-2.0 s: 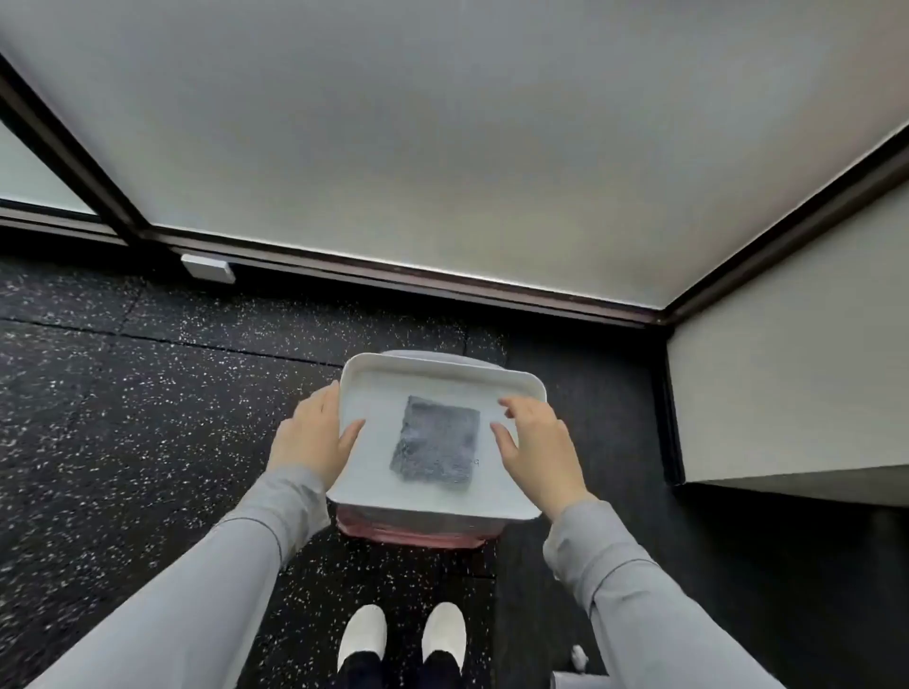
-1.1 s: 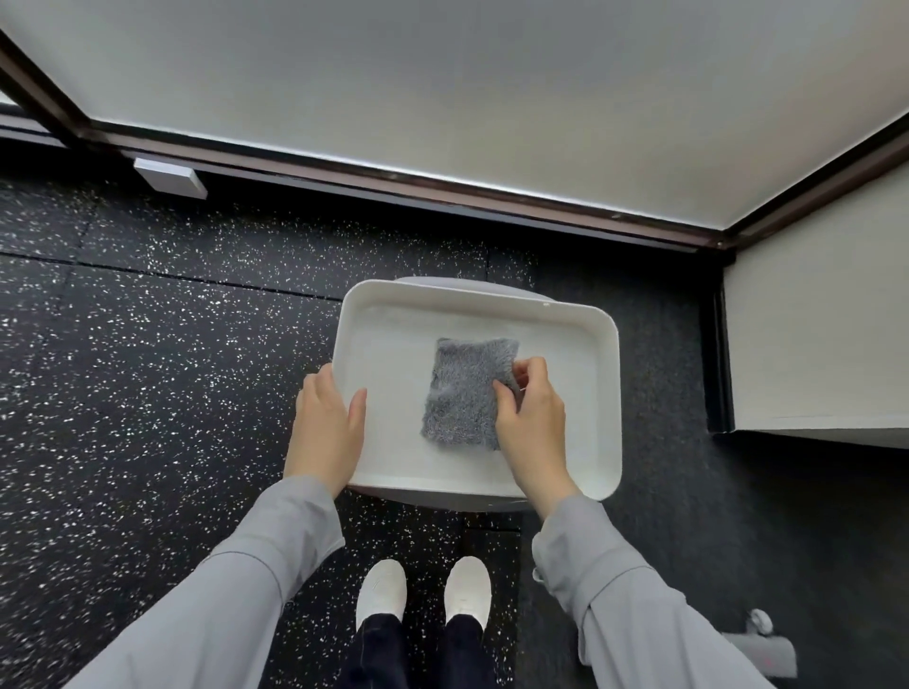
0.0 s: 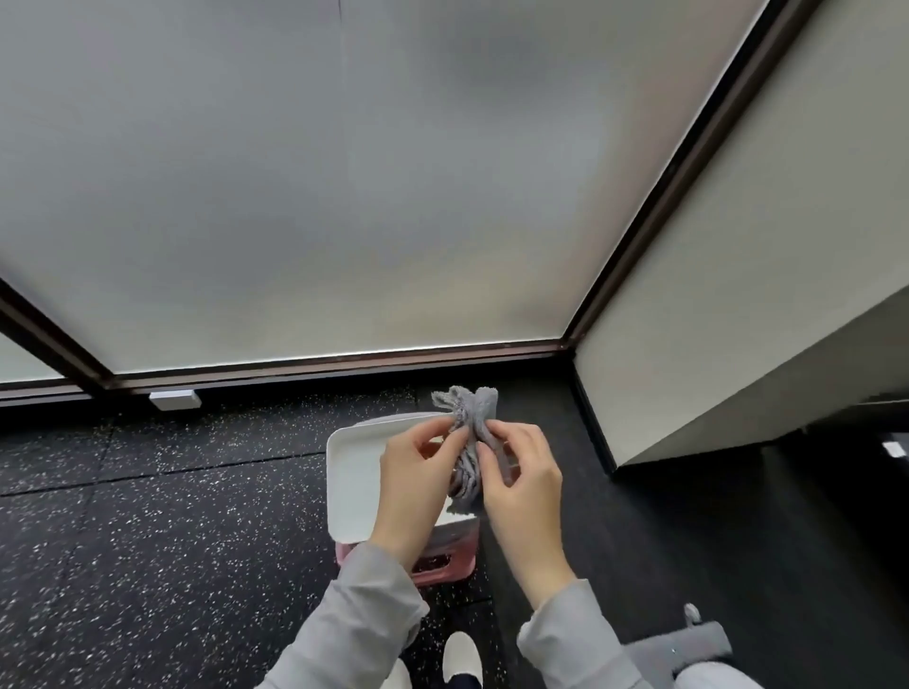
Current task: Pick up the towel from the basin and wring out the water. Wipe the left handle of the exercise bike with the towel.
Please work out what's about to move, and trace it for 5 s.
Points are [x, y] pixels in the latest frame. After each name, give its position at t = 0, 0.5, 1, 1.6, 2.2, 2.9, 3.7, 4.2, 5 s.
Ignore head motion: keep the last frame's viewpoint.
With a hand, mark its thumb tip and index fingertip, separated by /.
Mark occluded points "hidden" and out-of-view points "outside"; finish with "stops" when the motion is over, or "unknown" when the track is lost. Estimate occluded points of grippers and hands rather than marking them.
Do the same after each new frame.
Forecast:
small grey towel: [472, 443] [605, 502] outside outside outside outside outside outside outside
left hand: [465, 431]/[474, 423] [592, 481]/[624, 497] outside outside outside outside outside outside outside
right hand: [482, 444]/[480, 426] [612, 502]/[612, 477] outside outside outside outside outside outside outside

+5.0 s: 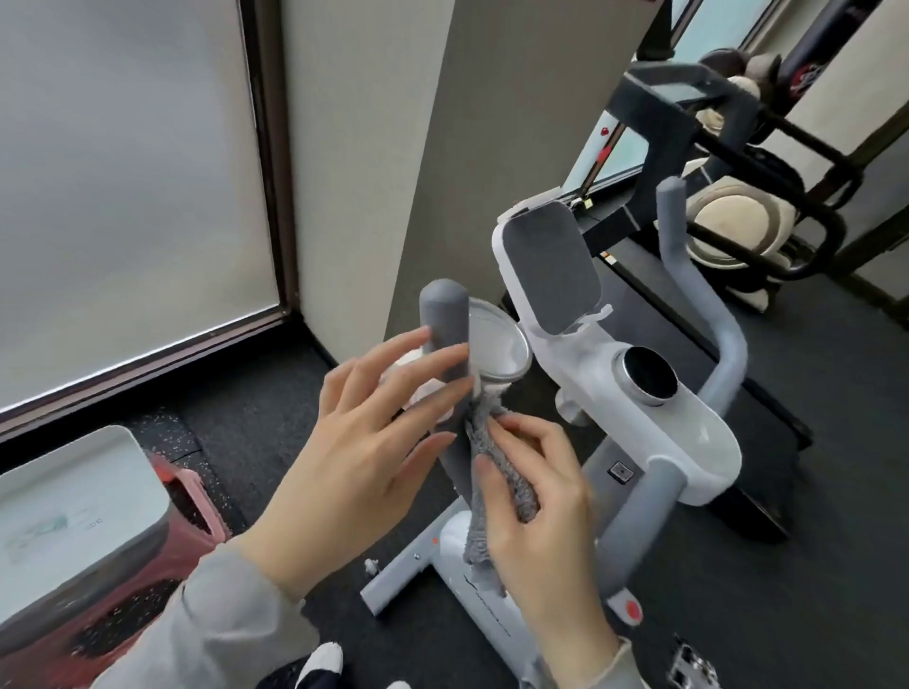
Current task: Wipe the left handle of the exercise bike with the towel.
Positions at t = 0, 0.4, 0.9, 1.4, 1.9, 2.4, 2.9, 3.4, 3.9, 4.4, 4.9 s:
small grey towel: [494, 469] [547, 534] [662, 517] [628, 469] [621, 592] [523, 504] [566, 516] [685, 509] [653, 555] [563, 603] [461, 547]
left hand: [449, 433]/[469, 383] [490, 510]/[492, 461] [572, 579]/[551, 532] [570, 577]/[553, 516] [507, 549]/[489, 456] [477, 510]/[485, 420] [469, 502]/[479, 413] [473, 490]/[475, 417] [470, 483]/[472, 411] [467, 483]/[469, 415] [449, 462]/[471, 409]
right hand: [482, 459]/[480, 415] [537, 526]/[527, 489] [658, 523]/[643, 491] [635, 458]/[621, 459] [561, 532]/[541, 543] [505, 454]/[483, 447] [574, 509]/[571, 476] [658, 523]/[689, 514] [607, 569]/[646, 556] [577, 601]/[619, 590] [478, 568]/[508, 537]

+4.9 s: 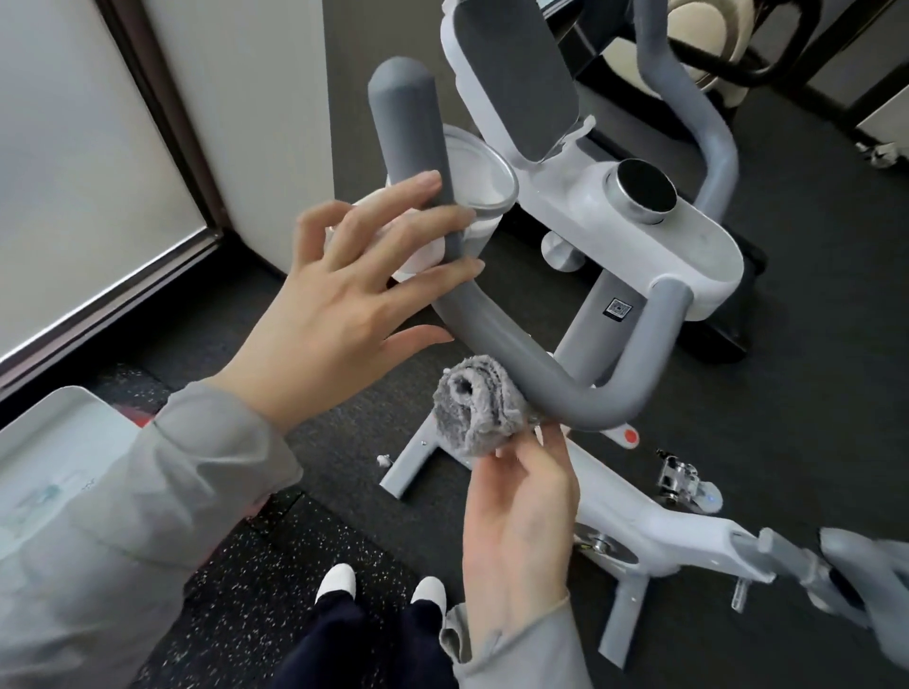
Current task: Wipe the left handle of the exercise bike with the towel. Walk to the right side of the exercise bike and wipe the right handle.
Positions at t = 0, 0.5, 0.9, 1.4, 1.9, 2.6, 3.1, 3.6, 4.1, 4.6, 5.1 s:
small grey towel: [480, 405] [411, 345] [490, 444] [651, 518] outside outside outside outside outside outside outside
left hand: [451, 318]/[464, 253] [385, 272]/[461, 250] [423, 297]/[459, 255] [461, 385]/[485, 332] [457, 582]/[474, 535] outside outside outside outside outside outside
right hand: [501, 421]/[527, 384] [414, 353]/[435, 310] [504, 428]/[503, 388] [677, 508]/[712, 474] [763, 684]/[788, 646] outside outside outside outside outside outside

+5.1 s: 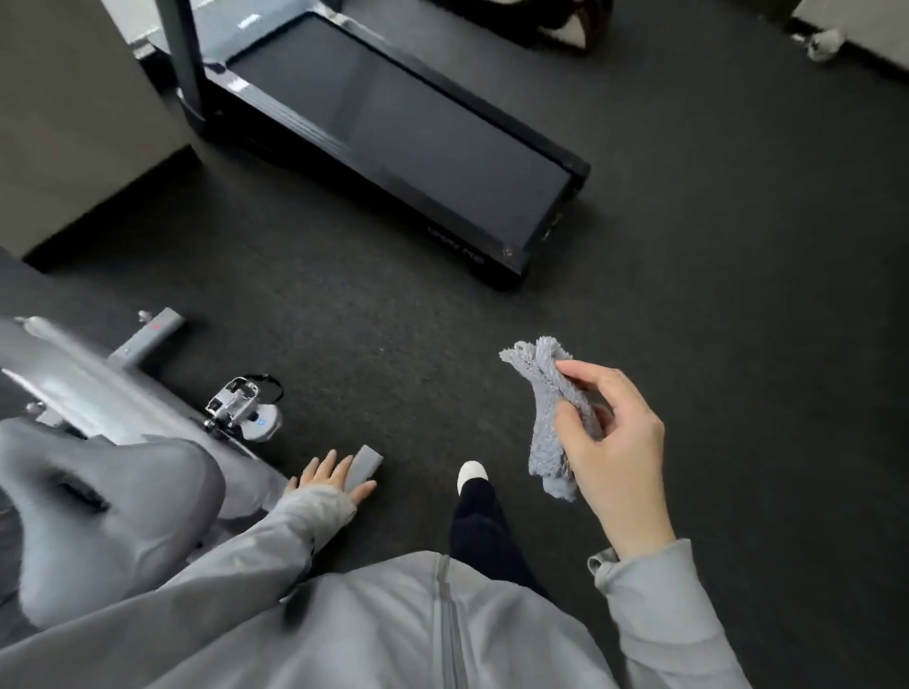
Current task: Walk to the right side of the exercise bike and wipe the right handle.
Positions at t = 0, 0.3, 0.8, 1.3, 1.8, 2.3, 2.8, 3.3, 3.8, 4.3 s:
small grey towel: [551, 409] [569, 254] [419, 107] [237, 14] outside outside outside outside outside outside
left hand: [374, 480]/[348, 450] [398, 405]/[364, 389] [353, 314]/[318, 318] [251, 256]/[221, 275] [150, 210]/[123, 237] [32, 199]/outside outside outside outside outside
right hand: [563, 406]/[551, 369] [573, 251]/[560, 218] [420, 105]/[398, 73] [242, 16]/outside outside outside outside outside outside outside

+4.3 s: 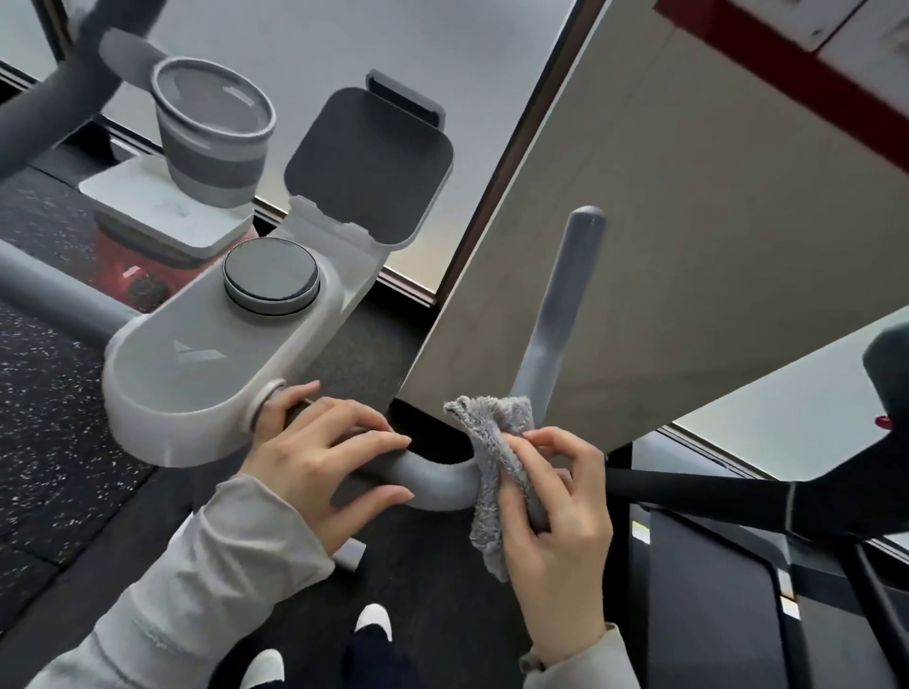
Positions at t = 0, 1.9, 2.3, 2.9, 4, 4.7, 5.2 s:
small grey towel: [494, 466] [596, 231] [596, 243] [564, 339] [464, 499] [448, 510] [429, 524]
right hand: [511, 469]/[503, 429] [598, 196]/[582, 172] [611, 214]/[589, 200] [583, 311]/[554, 303] [489, 494]/[493, 461] unknown

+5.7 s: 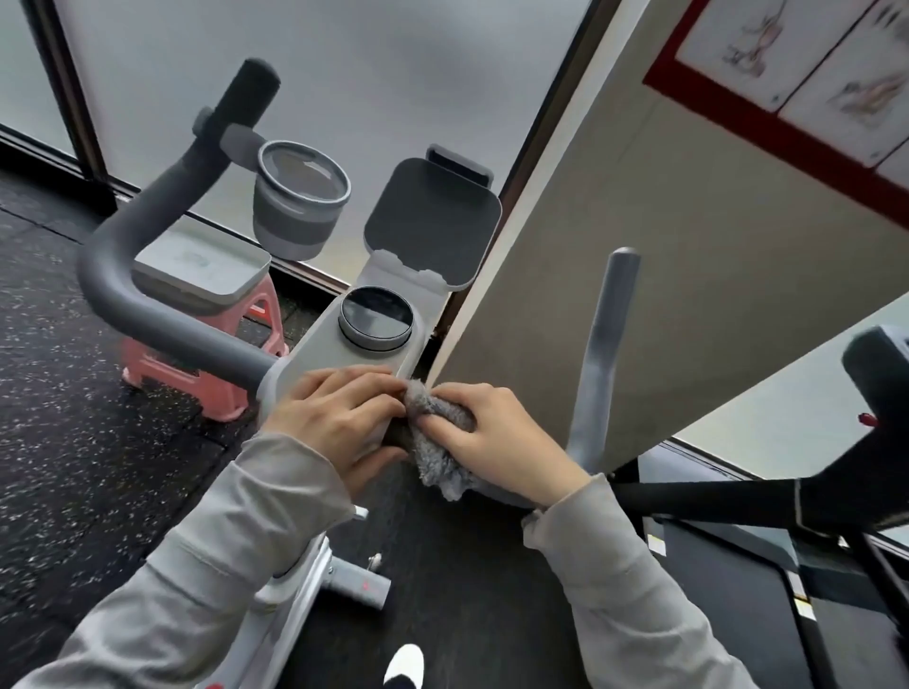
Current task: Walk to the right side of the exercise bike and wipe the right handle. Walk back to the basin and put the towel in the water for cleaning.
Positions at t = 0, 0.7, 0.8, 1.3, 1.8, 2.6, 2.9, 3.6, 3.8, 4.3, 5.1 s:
small grey towel: [439, 436] [545, 427] [555, 385] [583, 286] [584, 294] [552, 446] [546, 447] [552, 539] [568, 630] outside hidden
left hand: [409, 451]/[398, 424] [507, 531]/[491, 477] [514, 508]/[492, 476] [518, 503]/[496, 474] [520, 478]/[506, 422] [513, 491]/[500, 438] [492, 526]/[487, 461] [449, 673]/[416, 622] outside/[366, 687] outside unknown
right hand: [420, 413]/[413, 411] [572, 420]/[556, 428] [581, 382]/[565, 387] [593, 289]/[588, 287] [598, 294]/[588, 290] [542, 443]/[530, 442] [554, 438]/[542, 422] [551, 535]/[545, 512] [568, 628]/[555, 606] outside unknown

